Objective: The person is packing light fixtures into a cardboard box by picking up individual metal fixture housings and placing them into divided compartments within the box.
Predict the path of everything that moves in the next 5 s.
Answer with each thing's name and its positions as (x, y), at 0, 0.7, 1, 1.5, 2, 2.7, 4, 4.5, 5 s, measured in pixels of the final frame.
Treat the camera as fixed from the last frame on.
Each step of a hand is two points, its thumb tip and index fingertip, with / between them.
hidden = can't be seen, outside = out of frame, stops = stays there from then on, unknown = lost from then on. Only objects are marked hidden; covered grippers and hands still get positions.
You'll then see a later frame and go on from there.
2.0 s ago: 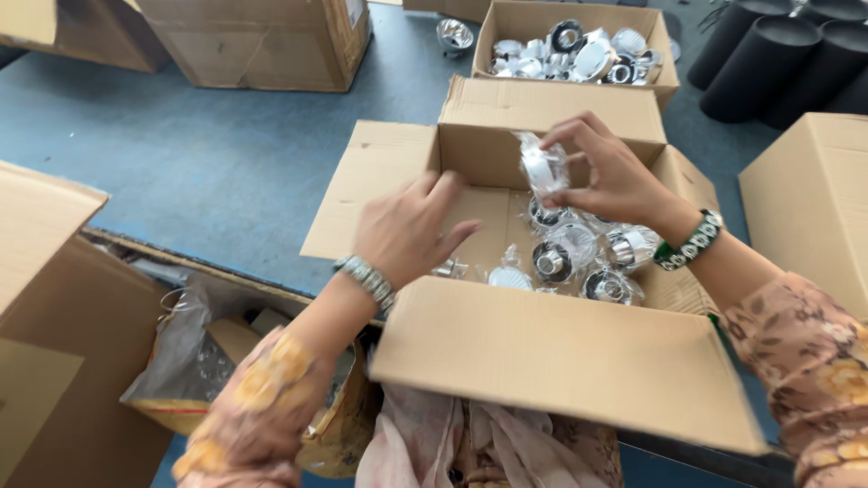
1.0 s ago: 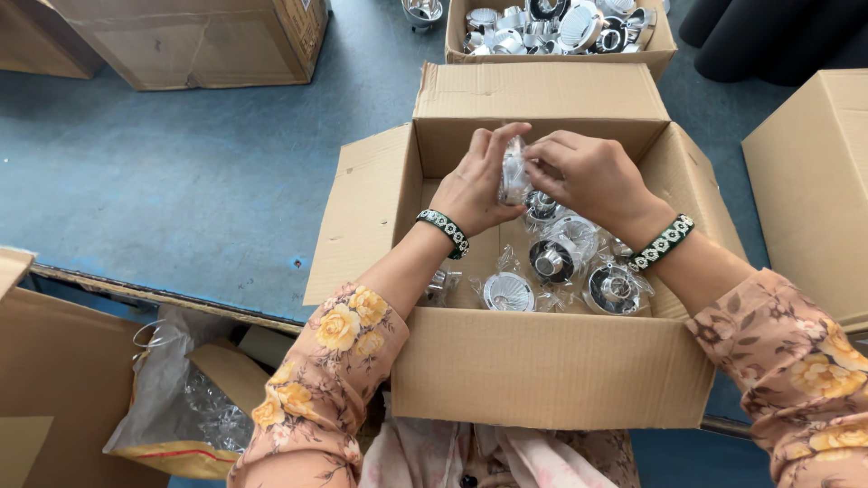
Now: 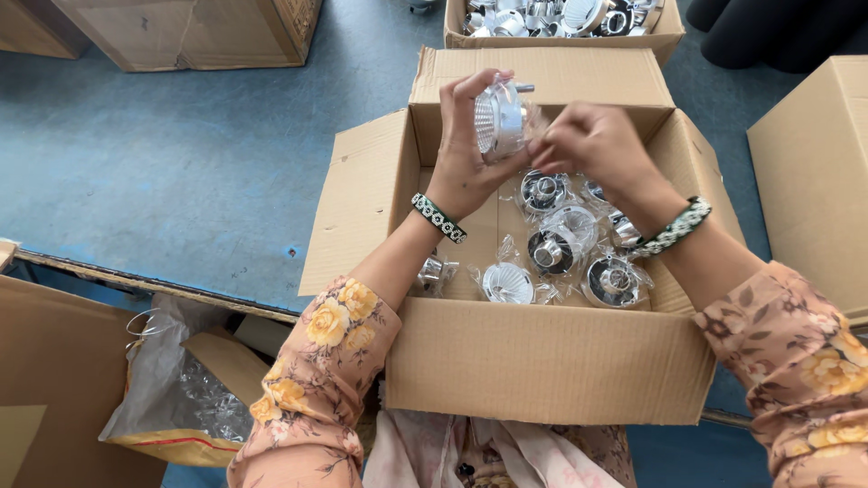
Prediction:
round chrome light fixture housing: (499, 119) (519, 161) (523, 159) outside hidden hidden hidden hidden hidden
round chrome light fixture housing: (549, 251) (549, 251) (549, 251) (549, 251) (549, 251) (535, 198) (534, 164) (509, 161) (513, 181)
clear plastic wrappers: hidden hidden hidden (495, 236) (493, 169) (491, 241) (503, 229) (475, 210) (491, 231)
left hand: (539, 149)/(495, 73) (527, 206)/(524, 112) (511, 206)/(504, 145) (485, 224)/(511, 211) (497, 177)/(492, 161) (520, 242)/(527, 161) (542, 195)/(540, 137) (497, 121)/(513, 188) (517, 150)/(491, 196)
right hand: (553, 126)/(550, 136) (544, 160)/(537, 150) (557, 149)/(554, 147) outside (534, 149)/(538, 140) (559, 198)/(555, 185) (578, 134)/(580, 126) (535, 185)/(535, 162) (520, 204)/(531, 185)

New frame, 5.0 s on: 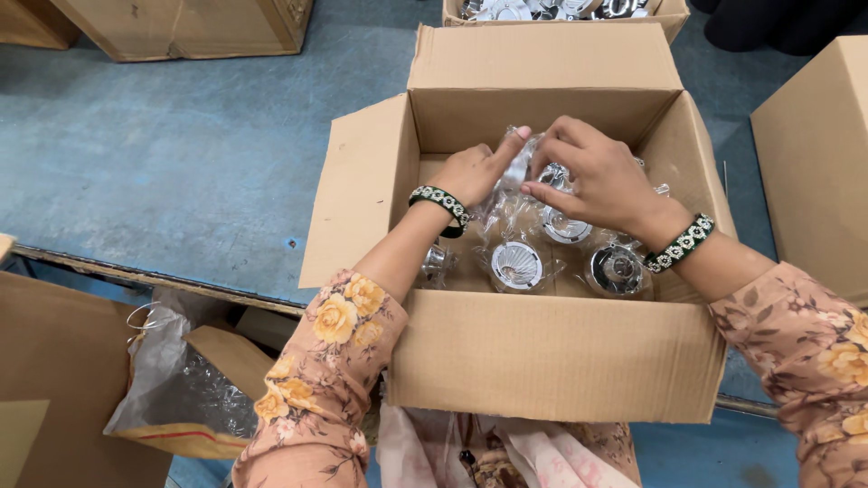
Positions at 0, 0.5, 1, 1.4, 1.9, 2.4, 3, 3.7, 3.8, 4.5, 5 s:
round chrome light fixture housing: (517, 165) (544, 161) (540, 170) (537, 150) (519, 157) (519, 143) (632, 23) hidden hidden hidden hidden
clear plastic wrappers: (494, 217) hidden hidden hidden hidden hidden (491, 224) (502, 148) (495, 164) (483, 173) (487, 203)
left hand: (521, 133)/(493, 181) (540, 162)/(534, 137) (526, 149)/(516, 146) (504, 131)/(493, 130) (516, 125)/(505, 122) (496, 101)/(488, 105) (501, 203)/(495, 195) (522, 179)/(490, 152) (509, 184)/(485, 152) (466, 158)/(474, 142) (508, 189)/(492, 142)
right hand: (525, 190)/(537, 169) (559, 147)/(560, 137) (559, 138)/(563, 131) (594, 123)/(601, 119) (558, 145)/(556, 139) (553, 153)/(544, 142) (659, 8)/(655, 12) outside outside (544, 188)/(541, 174) (557, 170)/(556, 166)

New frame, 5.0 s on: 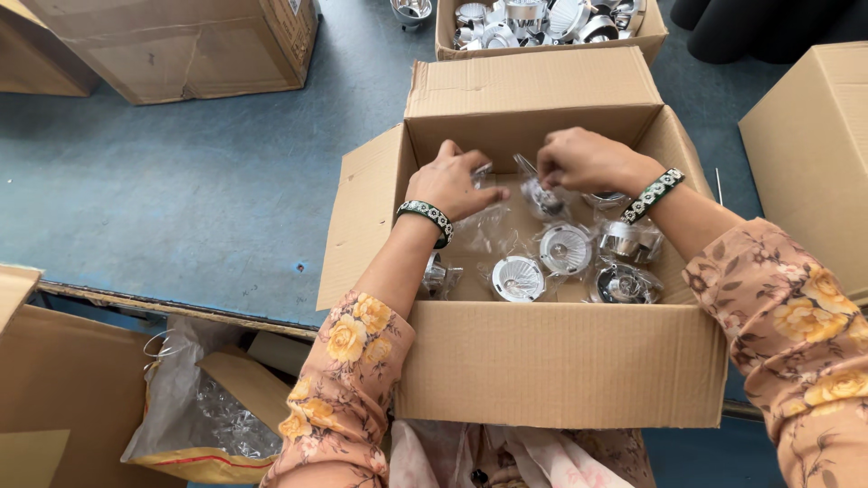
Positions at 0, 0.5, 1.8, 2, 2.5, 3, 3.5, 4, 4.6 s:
round chrome light fixture housing: (544, 198) (496, 166) (496, 151) (497, 137) (441, 122) (490, 144) (501, 149) (528, 78) (455, 17)
clear plastic wrappers: (483, 217) (489, 228) (492, 220) (503, 210) (494, 169) (503, 204) (504, 210) (514, 213) (508, 221)
left hand: (502, 203)/(484, 160) (507, 196)/(492, 139) (513, 171)/(484, 134) (518, 156)/(484, 122) (465, 114)/(430, 94) (516, 159)/(476, 117) (519, 169)/(480, 123) (517, 236)/(510, 180) (504, 243)/(510, 201)
right hand: (548, 183)/(546, 180) (521, 164)/(519, 155) (521, 127)/(522, 126) (541, 88)/(539, 95) (548, 128)/(547, 131) (522, 147)/(517, 133) (525, 161)/(513, 132) (547, 68)/(541, 57) (464, 21)/(466, 12)

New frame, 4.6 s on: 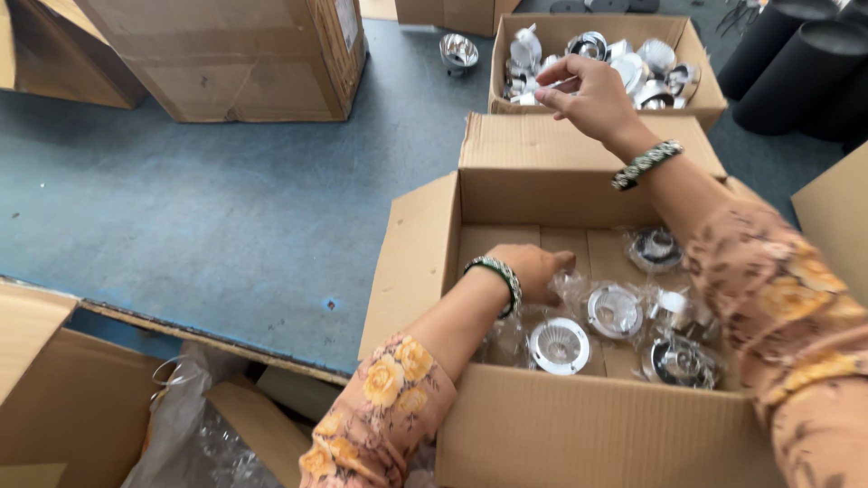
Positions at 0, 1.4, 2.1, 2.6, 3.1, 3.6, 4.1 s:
round chrome light fixture housing: (559, 346) (587, 246) (608, 349) (616, 261) (607, 236) (616, 232) (598, 233)
clear plastic wrappers: (564, 287) (544, 298) (521, 312) (535, 309) (567, 303) (585, 296) (556, 285)
left hand: (560, 310)/(566, 266) (571, 244)/(555, 226) (540, 265)/(548, 267) (559, 269)/(559, 259) (603, 266)/(582, 227) (606, 252)/(594, 227) (580, 236)/(569, 227)
right hand: (543, 92)/(544, 83) (607, 235)/(613, 221) (598, 313)/(577, 287) (613, 244)/(600, 231) (609, 227)/(599, 216) (619, 223)/(613, 212) (615, 230)/(605, 218)

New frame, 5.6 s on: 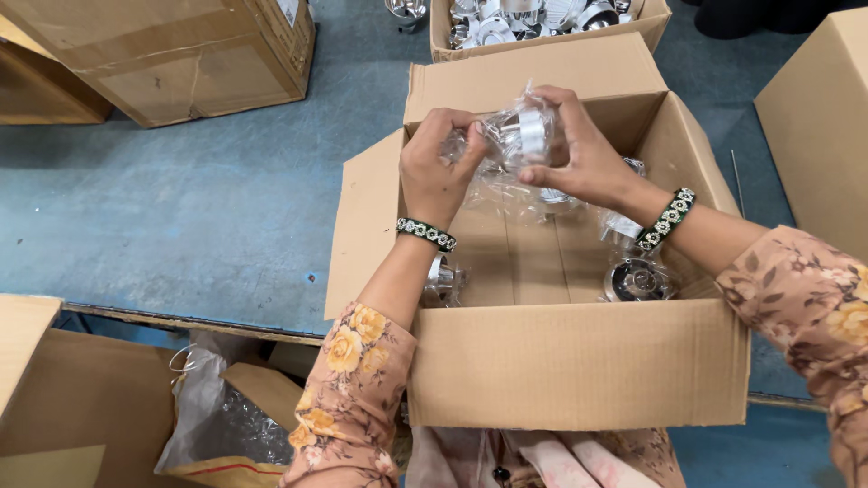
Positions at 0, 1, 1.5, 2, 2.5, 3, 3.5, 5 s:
round chrome light fixture housing: (526, 137) (487, 151) (506, 159) (523, 180) (547, 70) (543, 5) hidden hidden
round chrome light fixture housing: (439, 278) (439, 278) (439, 278) (439, 278) (439, 278) (439, 278) (439, 278) (512, 146)
clear plastic wrappers: (495, 192) (482, 196) (483, 201) (495, 214) (485, 226) (488, 222) (486, 192) (498, 228)
left hand: (478, 128)/(472, 128) (444, 117)/(441, 122) (458, 118)/(454, 122) (495, 140)/(491, 137) (496, 201)/(486, 185) (496, 198)/(482, 185) (467, 140)/(459, 128) (507, 186)/(495, 104)
right hand: (524, 165)/(536, 93) (537, 176)/(537, 173) (541, 167)/(546, 163) (528, 169)/(530, 155) (569, 32)/(571, 38) (541, 6)/outside (496, 160)/(505, 152) (525, 144)/(505, 109)

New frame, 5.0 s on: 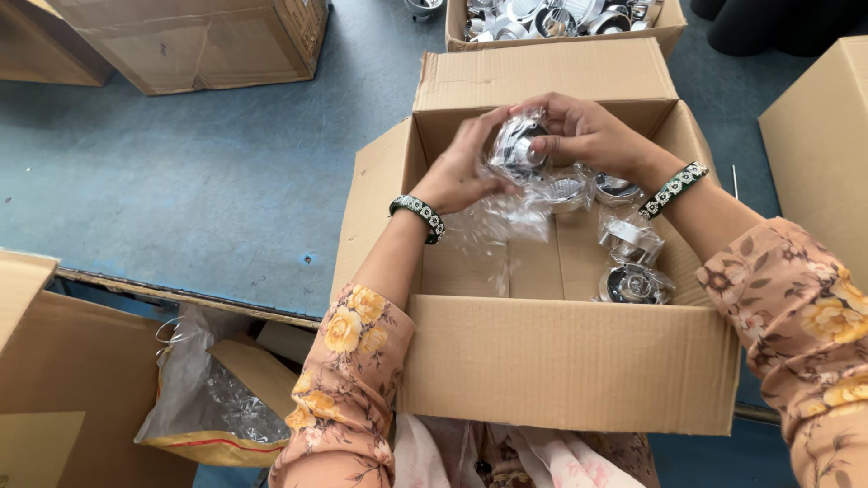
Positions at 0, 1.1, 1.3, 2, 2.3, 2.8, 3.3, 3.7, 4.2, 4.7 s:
round chrome light fixture housing: (521, 148) (501, 145) (504, 149) (511, 129) (509, 129) (512, 142) (507, 139) (508, 143) (515, 145) (527, 126)
clear plastic wrappers: (499, 228) (496, 224) (499, 229) (521, 214) (516, 220) (517, 231) (504, 233) (498, 227) (489, 228) (495, 207)
left hand: (511, 188)/(507, 106) (509, 177)/(490, 118) (516, 183)/(498, 121) (526, 162)/(486, 107) (533, 167)/(487, 91) (531, 180)/(508, 102) (524, 177)/(500, 102) (514, 179)/(502, 107) (507, 185)/(495, 127) (490, 155)/(488, 126)
right hand: (533, 147)/(516, 111) (518, 152)/(519, 136) (519, 146)/(523, 136) (559, 91)/(553, 97) (577, 72)/(569, 83) (565, 75)/(561, 82) (575, 85)/(580, 74) (532, 140)/(532, 118) (537, 150)/(528, 115) (546, 135)/(544, 108)

